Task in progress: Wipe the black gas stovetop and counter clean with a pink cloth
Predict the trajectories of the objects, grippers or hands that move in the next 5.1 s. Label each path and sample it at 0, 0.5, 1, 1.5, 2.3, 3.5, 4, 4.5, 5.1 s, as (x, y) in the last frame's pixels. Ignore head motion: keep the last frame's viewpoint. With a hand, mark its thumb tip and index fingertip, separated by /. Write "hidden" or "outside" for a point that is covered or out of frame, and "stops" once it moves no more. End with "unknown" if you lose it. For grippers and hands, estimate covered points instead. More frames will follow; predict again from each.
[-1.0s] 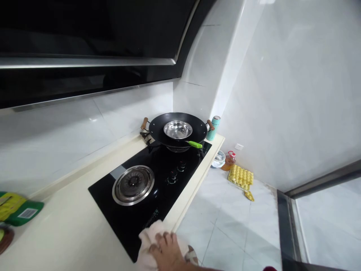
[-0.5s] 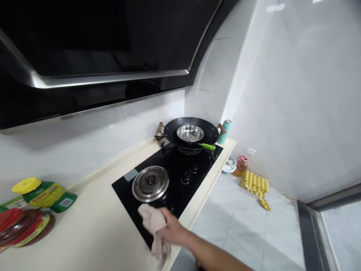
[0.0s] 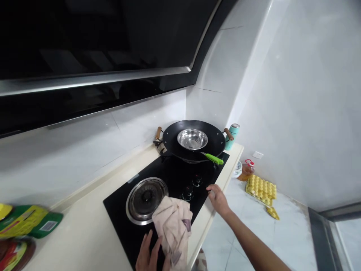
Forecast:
pink cloth: (170, 238) (182, 219) (175, 193) (183, 177) (152, 169) (84, 218) (100, 215) (118, 240) (132, 182)
right hand: (210, 193)/(206, 190) (214, 179)/(216, 175) stops

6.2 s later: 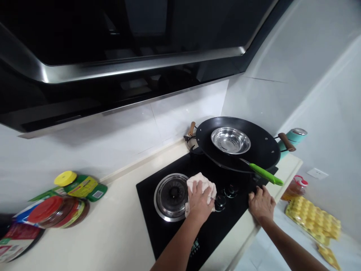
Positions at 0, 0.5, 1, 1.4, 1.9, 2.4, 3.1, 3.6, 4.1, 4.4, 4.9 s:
pink cloth: (200, 192) (199, 206) (196, 215) (186, 226) (177, 229) (175, 242) (164, 242) (160, 225) (146, 198) (149, 196) (172, 173)
left hand: (213, 201)/(211, 188) (208, 217)/(208, 201) (201, 227)/(200, 207) (188, 238)/(190, 219) (179, 249)/(178, 228) (171, 249)/(170, 246) (140, 219)/(139, 212) (164, 221)/(165, 213) (153, 194)/(158, 189) (159, 195)/(154, 189) (184, 177)/(179, 172)

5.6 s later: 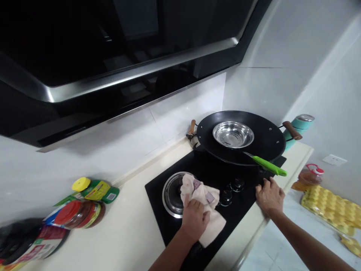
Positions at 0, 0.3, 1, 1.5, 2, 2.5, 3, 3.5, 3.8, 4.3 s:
pink cloth: (202, 206) (201, 210) (198, 225) (166, 227) (161, 223) (153, 196) (168, 170) (191, 165) (208, 174) (212, 172)
left hand: (207, 211)/(204, 212) (206, 199)/(200, 186) (211, 214)/(204, 200) (172, 221)/(174, 210) (171, 217)/(163, 208) (164, 190)/(158, 184) (180, 170)/(173, 163) (208, 167)/(198, 159) (224, 173)/(219, 170) (230, 173)/(230, 165)

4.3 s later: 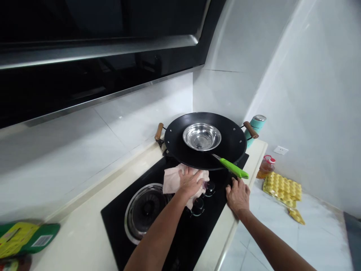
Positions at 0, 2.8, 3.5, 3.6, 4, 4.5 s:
pink cloth: (185, 181) outside outside outside (102, 226) (119, 268)
left hand: (202, 180)/(202, 171) outside outside (84, 259)/(76, 250) (120, 215)/(111, 208) (138, 260)/(134, 245)

